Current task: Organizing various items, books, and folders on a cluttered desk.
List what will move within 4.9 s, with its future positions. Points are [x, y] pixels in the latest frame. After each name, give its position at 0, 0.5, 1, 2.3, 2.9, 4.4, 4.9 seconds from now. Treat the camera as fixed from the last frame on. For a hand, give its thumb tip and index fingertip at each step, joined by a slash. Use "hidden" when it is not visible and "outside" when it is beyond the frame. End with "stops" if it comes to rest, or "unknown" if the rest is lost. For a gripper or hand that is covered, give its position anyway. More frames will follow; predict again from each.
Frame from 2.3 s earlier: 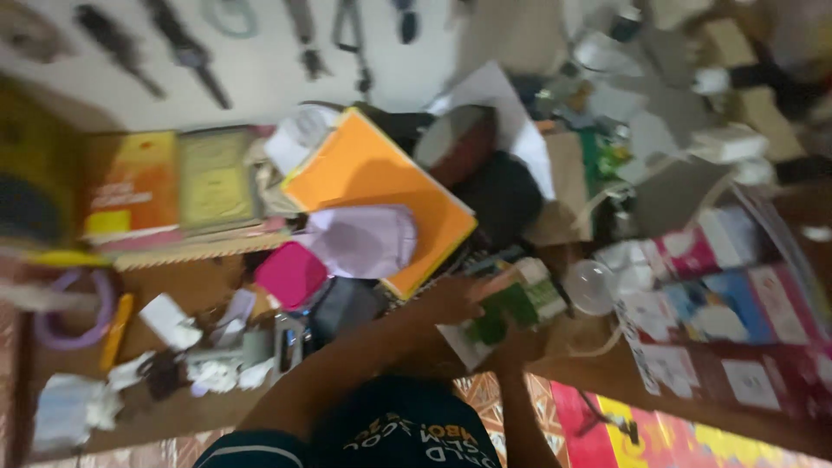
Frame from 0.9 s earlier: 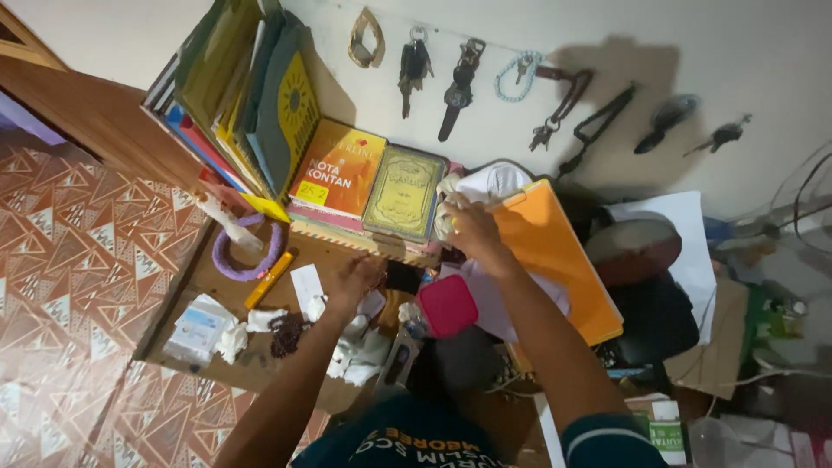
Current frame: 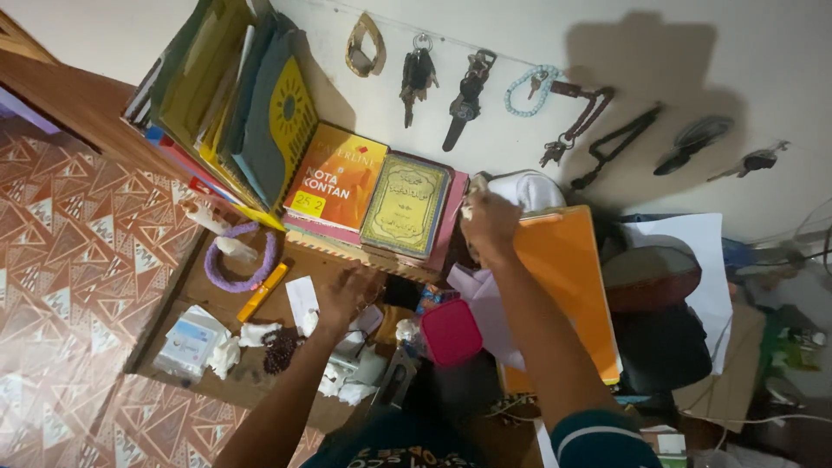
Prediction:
beige baseball cap: [476, 205] [480, 207] [483, 201] [567, 252] stops
left hand: [364, 279]/[363, 268] [379, 283]/[381, 277] [402, 283]/[403, 274] [368, 290]/[374, 284] [357, 287]/[365, 284] [334, 291]/[341, 287] [318, 305]/[321, 299]
right hand: [470, 221]/[470, 206] [474, 219]/[482, 205] [493, 196]/[499, 186] [451, 235]/[447, 209] [493, 193]/[516, 179] [459, 220]/[465, 209] [457, 223]/[464, 209]

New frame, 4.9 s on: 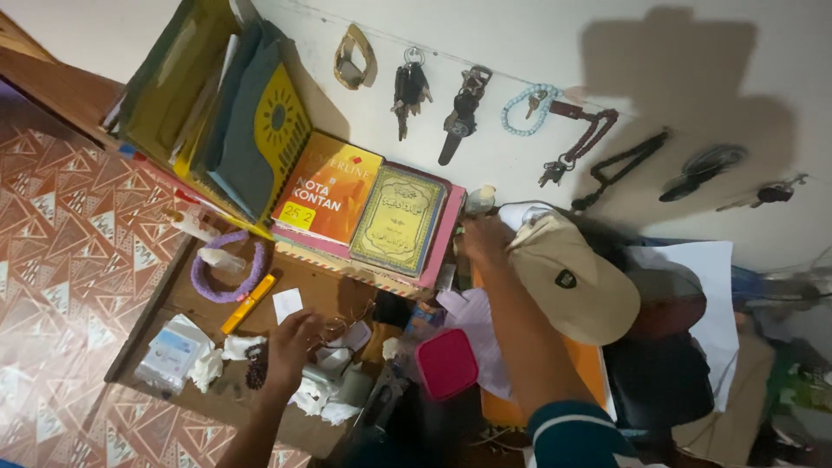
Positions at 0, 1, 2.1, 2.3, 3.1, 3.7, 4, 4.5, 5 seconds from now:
orange Nota Kontan receipt book: [330, 189] [330, 189] [339, 191] [338, 189] [350, 212] [394, 226] [395, 231] [403, 230] [379, 200]
yellow book with Arabic lettering: [400, 220] [392, 229] [330, 232] stops
left hand: [311, 320]/[315, 313] [377, 262]/[368, 243] [319, 227]/[325, 228] [323, 218]/[329, 217] [337, 251]/[335, 241] [370, 235]/[356, 206] [367, 235]/[358, 203] [375, 233]/[361, 197] [343, 217]/[340, 200]
right hand: [462, 240]/[469, 225] [404, 285]/[413, 238] [421, 269]/[433, 242] [431, 267]/[445, 242] [387, 229]/[391, 223] [415, 237]/[417, 219] [415, 240]/[417, 224] [418, 239]/[419, 231] [406, 221]/[409, 203]

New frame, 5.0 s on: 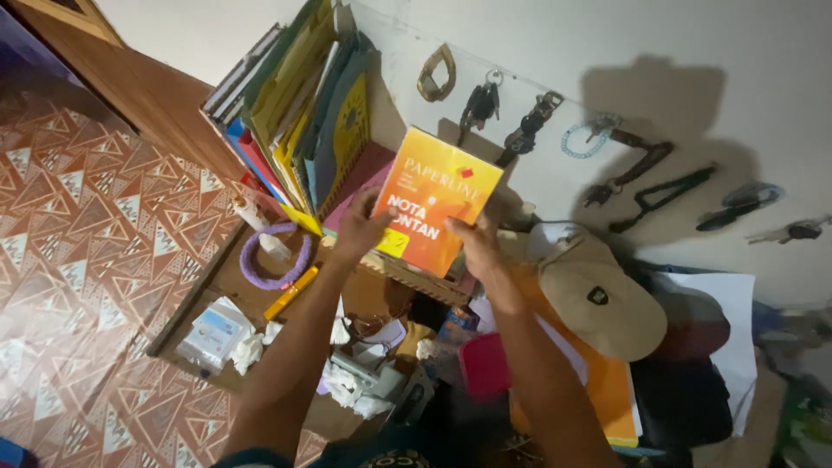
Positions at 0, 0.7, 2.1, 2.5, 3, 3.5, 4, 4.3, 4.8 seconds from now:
orange Nota Kontan receipt book: [430, 202] [370, 189] [383, 183] [396, 202] stops
yellow book with Arabic lettering: [456, 203] [456, 203] [452, 204] [455, 208] [453, 216] [455, 228] [468, 238] [490, 245] [500, 252]
left hand: [394, 215]/[390, 199] [364, 219]/[363, 216] [347, 221]/[348, 216] [396, 248]/[398, 246] [396, 254]/[398, 253] [399, 246]/[408, 250] [407, 256]/[414, 253] [415, 260]/[419, 256] [419, 261]/[408, 256]
right hand: [448, 224]/[451, 209] [451, 226]/[457, 220] [456, 242]/[460, 246] [455, 240]/[471, 249] [455, 235]/[458, 234] [464, 245]/[468, 247] [482, 254]/[484, 256] [503, 261]/[498, 260] [508, 263]/[504, 261]

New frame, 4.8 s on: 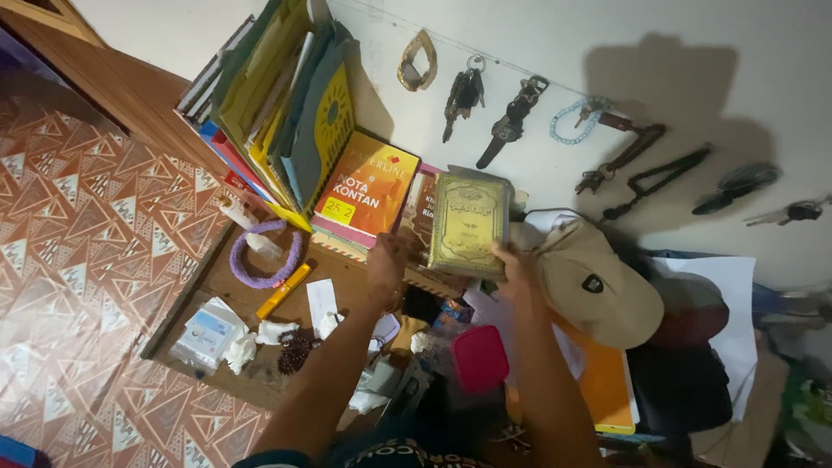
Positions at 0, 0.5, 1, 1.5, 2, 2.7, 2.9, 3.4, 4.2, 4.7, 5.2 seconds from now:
yellow book with Arabic lettering: [471, 224] [483, 224] [485, 219] [461, 219] [426, 232] [383, 273] [381, 272] [389, 279] hidden hidden hidden
brown Khotbah Jum'at Ringkas book: [421, 212] [431, 215] [365, 205] [414, 222] [383, 238] [337, 278] [334, 277] [344, 286] hidden hidden hidden
worn coverless illustrated booklet: hidden hidden [440, 230] [440, 230] [440, 230] [435, 226] [434, 221] [455, 231] [415, 276] [401, 273] [460, 243]
left hand: [405, 244]/[394, 240] [404, 250]/[403, 238] [340, 239]/[338, 223] [386, 255]/[381, 244] [374, 259]/[381, 255] [330, 297]/[331, 276] [327, 295]/[328, 277] [334, 302]/[337, 285] [378, 275]/[389, 282] [395, 280]/[383, 264] [431, 252]/[426, 223]
right hand: [496, 242]/[492, 240] [507, 246]/[500, 239] [507, 243]/[500, 237] [456, 239]/[453, 231] [432, 245]/[431, 253] [438, 240]/[453, 246] [439, 236]/[452, 240] [474, 238]/[469, 236] [444, 265]/[438, 246] [433, 268]/[452, 238] [465, 251]/[469, 232]

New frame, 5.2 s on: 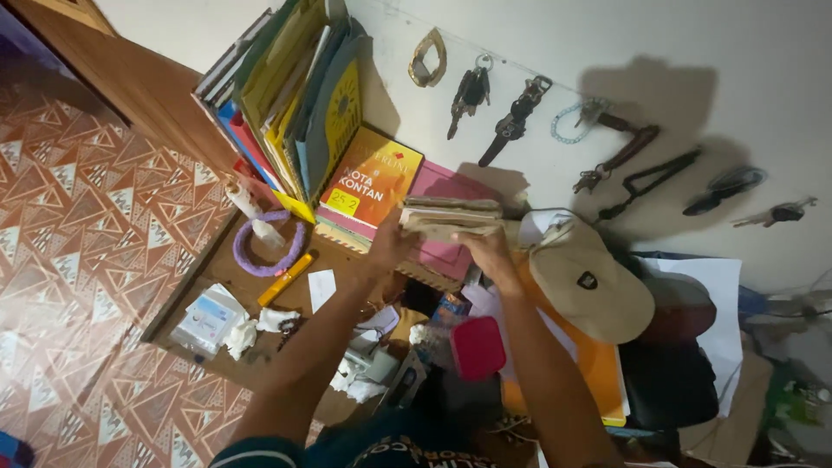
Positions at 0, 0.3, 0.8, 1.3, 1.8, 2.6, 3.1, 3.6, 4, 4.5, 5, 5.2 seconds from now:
orange Nota Kontan receipt book: [370, 179] [370, 179] [370, 179] [370, 179] [370, 179] [360, 167] [405, 191] [419, 197] [413, 195] [390, 188] [383, 181] [383, 182]
worn coverless illustrated booklet: [450, 221] [462, 225] [414, 239] [323, 285] [208, 282] [212, 278] [211, 287] stops
left hand: [422, 236]/[418, 208] [436, 237]/[433, 206] [400, 258]/[386, 233] [314, 306]/[305, 286] [210, 297]/[200, 293] [218, 301]/[196, 306] [315, 225]/[310, 215] [333, 210]/[330, 209] [335, 211]/[324, 205] [338, 215]/[324, 202] stops
right hand: [455, 236]/[459, 218] [465, 239]/[468, 228] [430, 248]/[426, 231] [393, 252]/[392, 247] [403, 224]/[405, 224] [384, 200]/[393, 207] [427, 225]/[433, 222] [440, 232]/[445, 226] [432, 228]/[435, 221] [413, 223]/[415, 218] [402, 210]/[401, 209] [403, 212]/[404, 211]

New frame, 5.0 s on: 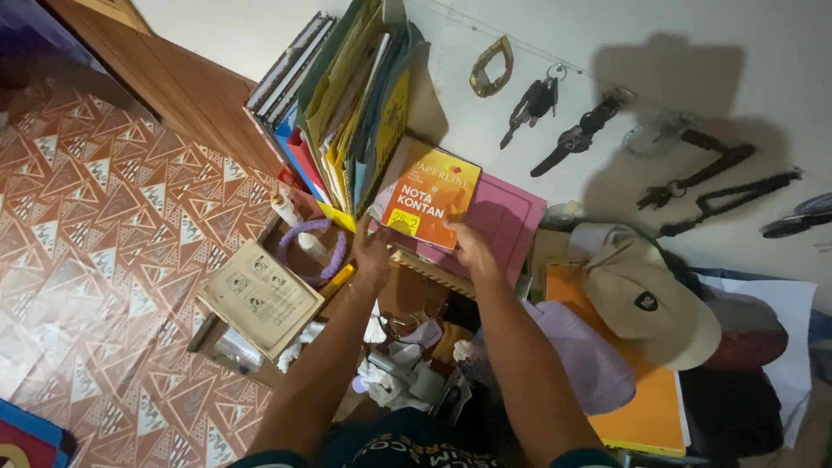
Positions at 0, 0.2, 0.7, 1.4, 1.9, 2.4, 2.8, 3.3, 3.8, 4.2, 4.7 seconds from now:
orange Nota Kontan receipt book: [432, 196] [432, 197] [439, 196] [491, 229] [487, 232] [490, 234] [486, 231] hidden hidden hidden hidden
pink cartoon spiral notebook: hidden hidden [391, 210] [391, 210] [424, 200] [425, 190] [448, 194] [482, 238] [501, 255] [504, 218] [509, 208]
left hand: [386, 232]/[369, 214] [386, 234]/[372, 217] [404, 240]/[386, 213] [396, 234]/[391, 230] [388, 223]/[386, 225] [391, 210]/[392, 211] [411, 219]/[411, 215] [446, 254]/[442, 255] [439, 226]/[423, 207] [438, 215]/[419, 184] [434, 220]/[424, 190]
right hand: [445, 221]/[443, 219] [445, 224]/[446, 222] [452, 218]/[449, 217] [504, 254]/[506, 240] [501, 251]/[501, 239] [507, 250]/[506, 240] [502, 241]/[493, 238] [483, 241]/[478, 239] [481, 245]/[481, 230] [478, 232]/[482, 215] [466, 230]/[467, 221]

